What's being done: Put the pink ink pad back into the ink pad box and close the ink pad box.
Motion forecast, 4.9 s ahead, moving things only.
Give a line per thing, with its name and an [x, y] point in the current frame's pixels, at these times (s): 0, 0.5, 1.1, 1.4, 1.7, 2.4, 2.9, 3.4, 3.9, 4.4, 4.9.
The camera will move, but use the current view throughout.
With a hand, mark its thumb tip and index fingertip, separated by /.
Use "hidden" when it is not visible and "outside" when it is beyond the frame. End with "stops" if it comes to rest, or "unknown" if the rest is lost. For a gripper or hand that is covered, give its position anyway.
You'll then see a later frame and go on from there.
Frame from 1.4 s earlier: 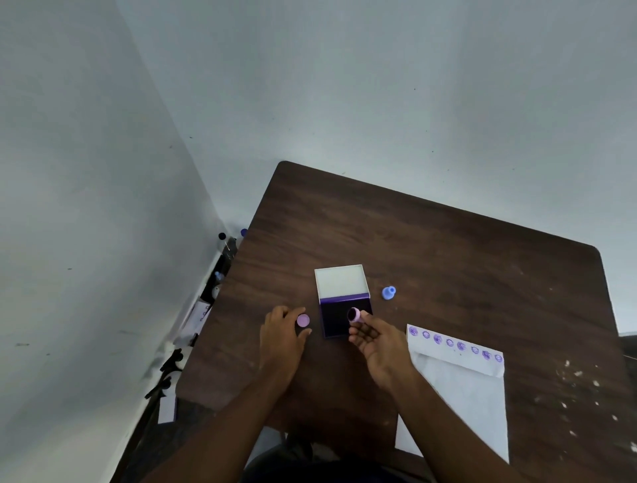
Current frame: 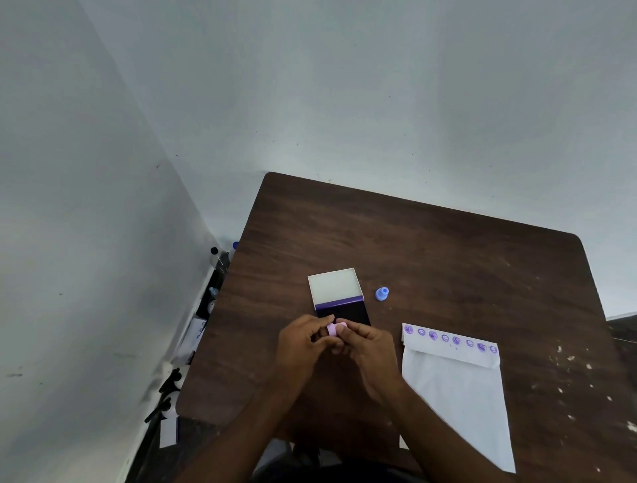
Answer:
ink pad box with white lid: [338, 299] [338, 299] [338, 299] [338, 299] [338, 299] [338, 299] [339, 302] [339, 303] [343, 304] [346, 316] [344, 319]
small pink stamp: [340, 328] [351, 318] [394, 312] [407, 300] [398, 296] stops
round pink ink pad cap: [331, 330] [344, 318] [388, 311] [399, 301] hidden hidden hidden hidden hidden hidden hidden
left hand: [338, 334]/[329, 317] [347, 325]/[336, 297] [375, 317]/[371, 302] [383, 306]/[378, 297] [373, 299]/[371, 295] [332, 289]/[335, 283] [306, 287]/[307, 280] [311, 293]/[303, 282] [306, 291]/[306, 281] [313, 306]/[314, 309] [322, 321]/[315, 317]
right hand: [336, 329]/[335, 324] [353, 317]/[347, 315] [398, 311]/[396, 309] [402, 297]/[407, 296] [397, 293]/[397, 293] [397, 289]/[399, 279] [365, 273]/[361, 268] [362, 279]/[357, 272] [372, 276]/[366, 272] [371, 301]/[375, 310] [367, 316]/[368, 319]

